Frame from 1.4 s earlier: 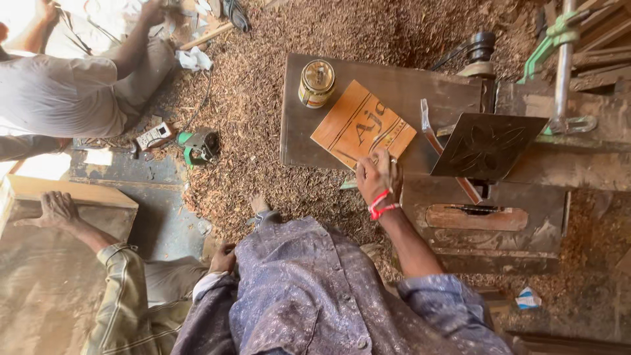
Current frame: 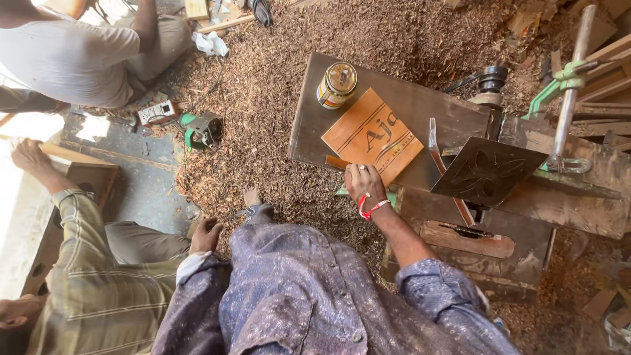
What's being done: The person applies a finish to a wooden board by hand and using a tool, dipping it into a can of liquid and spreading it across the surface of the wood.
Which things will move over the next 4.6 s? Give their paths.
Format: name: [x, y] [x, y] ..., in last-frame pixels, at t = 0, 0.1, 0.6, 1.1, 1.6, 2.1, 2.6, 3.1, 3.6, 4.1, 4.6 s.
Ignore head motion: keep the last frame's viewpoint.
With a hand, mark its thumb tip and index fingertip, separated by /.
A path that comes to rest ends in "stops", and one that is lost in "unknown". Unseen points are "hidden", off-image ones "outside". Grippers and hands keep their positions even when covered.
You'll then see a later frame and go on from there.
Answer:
thin flat spreader strip: [340, 164] [342, 166] [350, 175] [363, 114] [344, 82] [339, 80] stops
left hand: [223, 221]/[217, 216] [222, 224]/[216, 218] [230, 232]/[225, 228] [235, 227]/[231, 224] [216, 226]/[211, 224] [224, 214]/[219, 210] [232, 228]/[235, 221] [249, 207]/[251, 203] [366, 228]/[390, 210] [381, 206]/[406, 190] [379, 204]/[412, 167]
right hand: [352, 179]/[353, 172] [354, 181]/[350, 172] [370, 178]/[362, 170] [361, 132]/[360, 128] [348, 96]/[346, 95] [366, 204]/[352, 222] [372, 295]/[376, 274] [362, 290]/[363, 283] [424, 221]/[419, 183] [382, 245]/[382, 189] [372, 263]/[375, 213]

